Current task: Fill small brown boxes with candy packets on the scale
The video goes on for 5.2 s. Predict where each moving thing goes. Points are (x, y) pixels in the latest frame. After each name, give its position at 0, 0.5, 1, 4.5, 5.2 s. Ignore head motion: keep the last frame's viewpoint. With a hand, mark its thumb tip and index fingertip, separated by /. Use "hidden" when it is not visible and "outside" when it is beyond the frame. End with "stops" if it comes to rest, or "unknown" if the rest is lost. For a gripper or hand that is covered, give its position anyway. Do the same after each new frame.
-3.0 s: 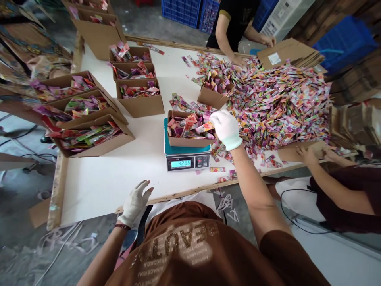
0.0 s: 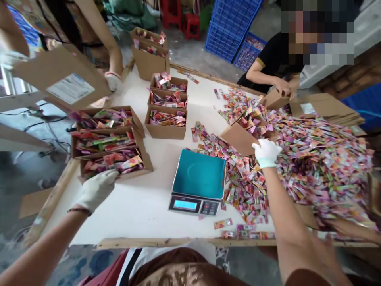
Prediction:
small brown candy box: (114, 163) (116, 141) (121, 125) stops
small brown candy box: (247, 133) (215, 173) (215, 196) hidden (112, 168)
small brown candy box: (307, 216) (307, 216) (307, 216) (257, 191) (213, 182)
left hand: (116, 179)/(117, 178) (128, 162)/(125, 155) (143, 228)/(143, 218) unknown
right hand: (255, 144)/(258, 145) (219, 195)/(220, 196) (241, 197)/(243, 190) (259, 220)/(261, 224) (239, 191)/(244, 181)

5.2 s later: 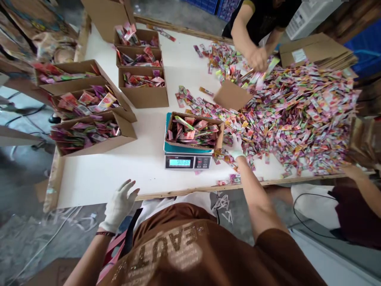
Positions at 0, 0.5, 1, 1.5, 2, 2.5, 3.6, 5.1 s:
small brown candy box: (92, 133) (94, 130) (80, 105) (65, 77) stops
small brown candy box: (232, 95) (232, 95) (232, 95) (232, 95) (232, 95) (232, 95) (232, 95) (191, 129)
handful of candy packets: hidden (230, 151) (237, 124) (269, 108) (209, 107) (231, 118) (217, 117) hidden
left hand: (138, 189)/(136, 183) (89, 133)/(99, 144) unknown
right hand: (224, 142)/(228, 133) (226, 152)/(229, 151) (234, 133)/(232, 128) (249, 120)/(243, 121) (207, 116)/(205, 118) (226, 128)/(224, 129) (222, 125)/(217, 121) (206, 140)/(207, 144)

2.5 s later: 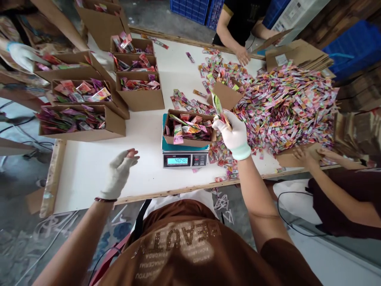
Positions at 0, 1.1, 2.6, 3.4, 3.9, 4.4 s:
small brown candy box: (189, 129) (189, 129) hidden (80, 117) stops
small brown candy box: (227, 95) (227, 95) (186, 127) (179, 126) (181, 124) (183, 129)
handful of candy packets: (220, 111) (208, 112) hidden hidden hidden hidden
left hand: (134, 154)/(136, 152) (156, 142)/(160, 141) unknown
right hand: (216, 120)/(214, 122) (213, 119)/(208, 116) (201, 136)/(202, 140) (166, 138)/(170, 107) (167, 134)/(170, 128) unknown

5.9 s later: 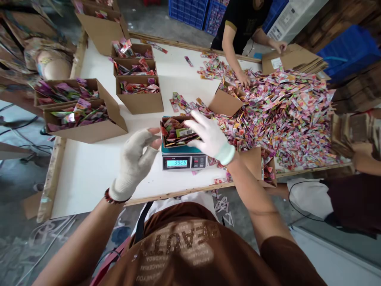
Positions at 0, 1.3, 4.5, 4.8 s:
small brown candy box: (183, 133) (178, 134) (92, 131) (92, 131)
small brown candy box: (257, 165) (229, 128) (187, 131) (187, 131)
green candy packet: hidden hidden (232, 126) (243, 134)
left hand: (158, 141)/(157, 132) (176, 151)/(179, 152) (136, 162)/(136, 159) (151, 140)/(152, 137)

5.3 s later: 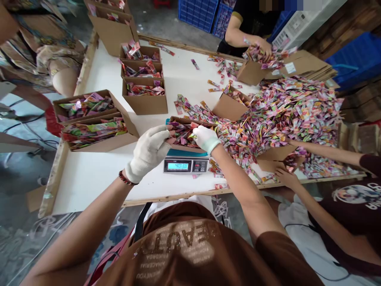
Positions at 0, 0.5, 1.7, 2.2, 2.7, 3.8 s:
small brown candy box: (189, 135) (189, 135) (153, 145) (92, 142) (82, 121) (66, 107)
small brown candy box: (231, 105) (231, 105) (228, 105) (210, 110) (184, 135) (182, 136)
green candy packet: (194, 135) (244, 139) hidden (224, 135) (209, 144) (170, 132)
left hand: (172, 141)/(176, 134) (159, 141)/(161, 139) (148, 160)/(161, 158) (101, 154)/(104, 155) (104, 133)/(97, 133) (160, 154)/(160, 154)
right hand: (195, 138)/(193, 137) (233, 137)/(236, 136) (230, 112)/(230, 112) (225, 130)/(225, 131) (213, 144)/(204, 139) (177, 149)/(165, 143)

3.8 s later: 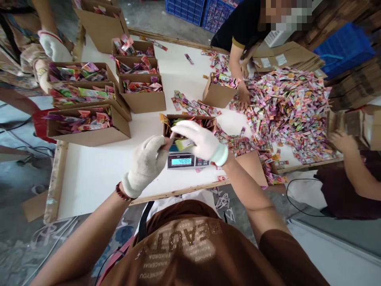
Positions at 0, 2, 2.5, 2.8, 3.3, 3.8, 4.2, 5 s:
small brown candy box: (189, 127) (148, 144) (111, 135) (91, 130) (91, 133) stops
small brown candy box: (253, 168) hidden (204, 127) (189, 127) (189, 130) stops
green candy packet: (177, 124) hidden (211, 144) (196, 137) (215, 118) hidden hidden hidden
left hand: (170, 145)/(169, 146) (146, 159)/(148, 161) unknown

